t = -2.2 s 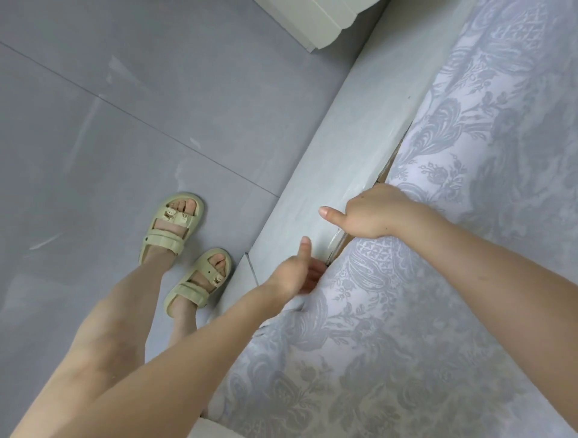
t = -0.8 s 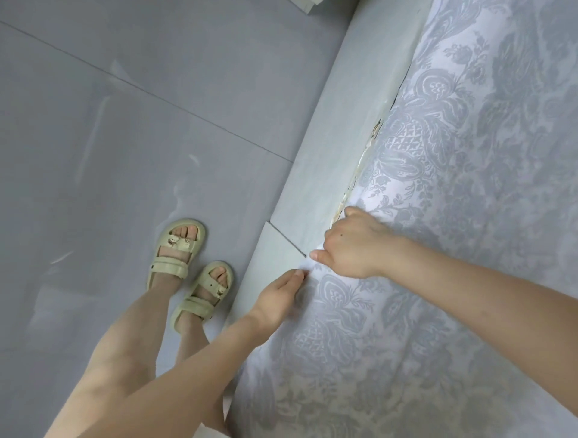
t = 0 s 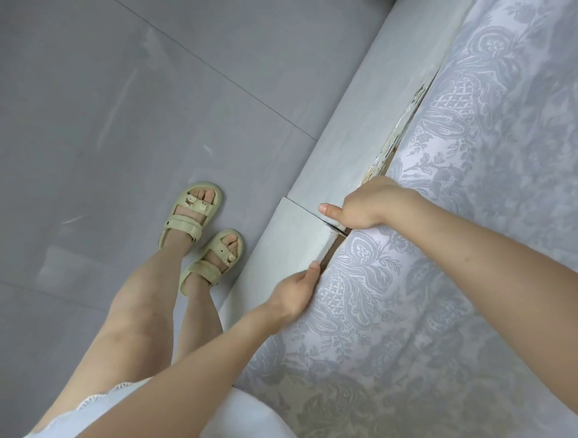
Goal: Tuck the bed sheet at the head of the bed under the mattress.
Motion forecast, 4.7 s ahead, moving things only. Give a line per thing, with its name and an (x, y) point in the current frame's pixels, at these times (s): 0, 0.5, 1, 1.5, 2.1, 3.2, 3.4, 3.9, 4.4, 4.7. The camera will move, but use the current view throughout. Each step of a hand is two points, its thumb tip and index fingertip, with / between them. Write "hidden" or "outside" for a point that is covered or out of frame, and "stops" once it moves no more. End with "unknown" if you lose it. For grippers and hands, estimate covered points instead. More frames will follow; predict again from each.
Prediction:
grey and white floral bed sheet: (443, 271) (420, 283) (428, 292) (375, 326) (353, 385) (347, 404) (330, 421) (323, 433) outside outside
left hand: (316, 257)/(327, 279) (285, 278)/(297, 303) (258, 299)/(279, 319) (255, 342)/(262, 359) (252, 341)/(276, 369) (199, 405)/(212, 427) (198, 416)/(211, 436) (223, 433)/outside outside outside
right hand: (318, 207)/(347, 213) (310, 205)/(348, 223) (287, 316)/(292, 326) (247, 339)/(277, 322) (238, 333)/(281, 330) outside/(241, 433) outside/(230, 419) outside/(233, 436) outside/(236, 407) (174, 433)/(216, 433)

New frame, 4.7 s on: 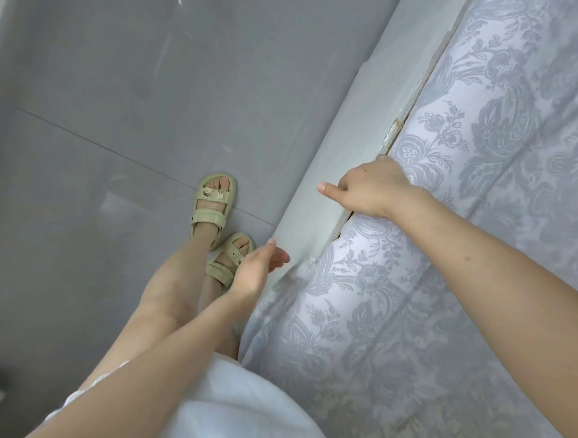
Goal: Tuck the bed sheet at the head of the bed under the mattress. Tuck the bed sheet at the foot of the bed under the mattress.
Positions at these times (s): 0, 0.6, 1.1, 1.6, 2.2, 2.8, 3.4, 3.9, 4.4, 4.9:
grey and white floral bed sheet: (433, 271) (416, 289) (408, 302) (374, 349) (398, 374) outside outside outside outside outside
left hand: (273, 239)/(292, 260) (271, 297)/(294, 313) (303, 308)/(321, 327) (257, 334)/(279, 353) (244, 325)/(257, 340) (276, 398)/(273, 396) outside outside outside outside
right hand: (318, 184)/(352, 205) (273, 312)/(306, 297) (270, 301)/(307, 295) (267, 293)/(306, 297) (282, 333)/(287, 321) outside outside outside outside outside

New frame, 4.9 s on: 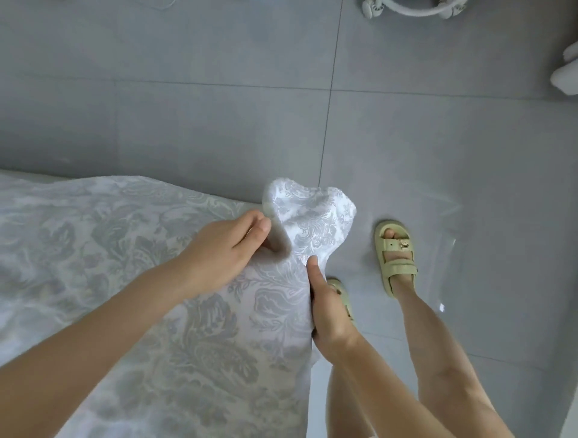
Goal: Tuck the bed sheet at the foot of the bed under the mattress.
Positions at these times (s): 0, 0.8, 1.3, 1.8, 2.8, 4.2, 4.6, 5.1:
grey and white floral bed sheet: (172, 316) (123, 379) (125, 378) (137, 359) (154, 353) (160, 330) (132, 333) (164, 374)
left hand: (270, 220)/(267, 241) (236, 309)/(237, 329) (225, 305)/(242, 326) (253, 284)/(262, 306) (281, 246)/(269, 283) (232, 175)/(241, 199) (165, 192)/(166, 207) (326, 322)/(318, 323)
right hand: (308, 255)/(269, 267) (256, 242)/(198, 284) (368, 302)/(335, 298) (275, 303)/(251, 319) (341, 246)/(319, 239) (279, 257)/(284, 238) (295, 240)/(290, 223) (361, 359)/(348, 352)

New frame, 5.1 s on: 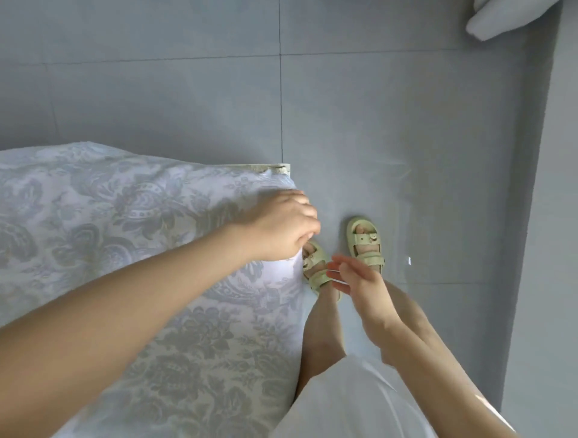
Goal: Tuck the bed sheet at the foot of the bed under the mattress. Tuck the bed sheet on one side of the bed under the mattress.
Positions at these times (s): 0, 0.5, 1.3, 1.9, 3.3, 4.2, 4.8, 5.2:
grey and white floral bed sheet: (158, 312) (150, 309) (151, 306) (154, 307) (44, 316) (44, 316) outside outside
left hand: (307, 230)/(300, 239) (319, 255)/(289, 248) (319, 244)/(289, 245) (324, 243)/(290, 238) (120, 252)/(123, 237) (2, 172)/outside outside outside
right hand: (343, 266)/(330, 260) (321, 312)/(310, 299) (315, 318)/(288, 323) (329, 290)/(285, 307) (253, 147)/(250, 177) (20, 53)/(27, 61) outside/(45, 165) outside

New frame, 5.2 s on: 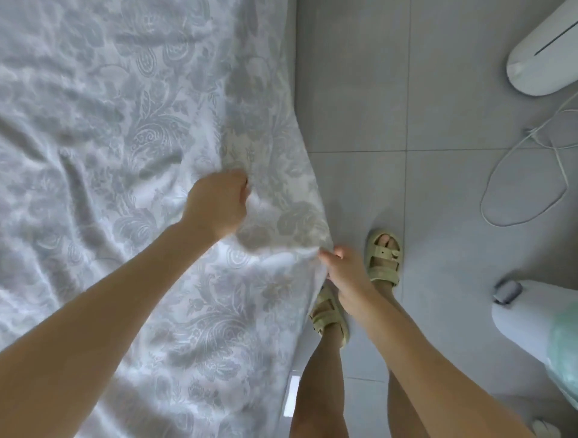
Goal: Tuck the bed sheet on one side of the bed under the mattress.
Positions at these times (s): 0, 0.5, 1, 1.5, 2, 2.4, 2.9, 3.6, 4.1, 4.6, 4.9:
grey and white floral bed sheet: (144, 208) (134, 132) outside outside outside outside outside outside outside outside outside
left hand: (244, 182)/(239, 192) (256, 133)/(256, 133) outside outside outside outside outside outside outside outside outside
right hand: (316, 252)/(327, 262) (353, 193)/(352, 185) outside/(321, 8) outside outside outside outside outside outside outside outside

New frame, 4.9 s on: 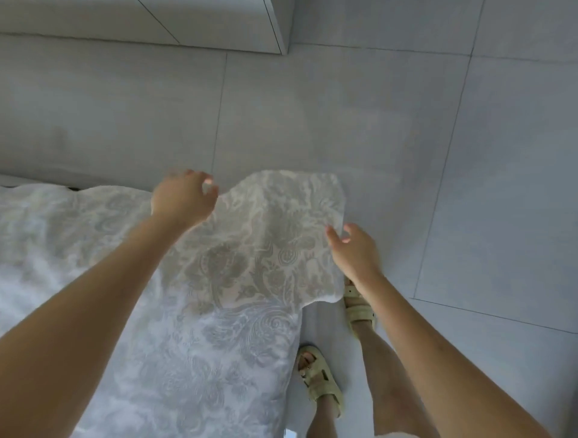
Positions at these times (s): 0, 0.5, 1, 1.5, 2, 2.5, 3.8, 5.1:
grey and white floral bed sheet: (176, 303) (189, 313) (200, 322) (193, 340) (173, 364) (119, 421) (148, 397) (194, 387)
left hand: (215, 184)/(210, 177) (266, 241)/(259, 245) (299, 266)/(290, 260) (289, 257)/(273, 267) (274, 271)/(257, 278) (244, 359)/(224, 344) (261, 276)/(249, 305) (320, 355)/(285, 339)
right hand: (325, 224)/(339, 227) (319, 251)/(316, 262) (302, 303)/(311, 302) (314, 296)/(316, 305) (295, 304)/(290, 278) (282, 303)/(236, 297) (300, 309)/(273, 296) (327, 399)/(313, 379)

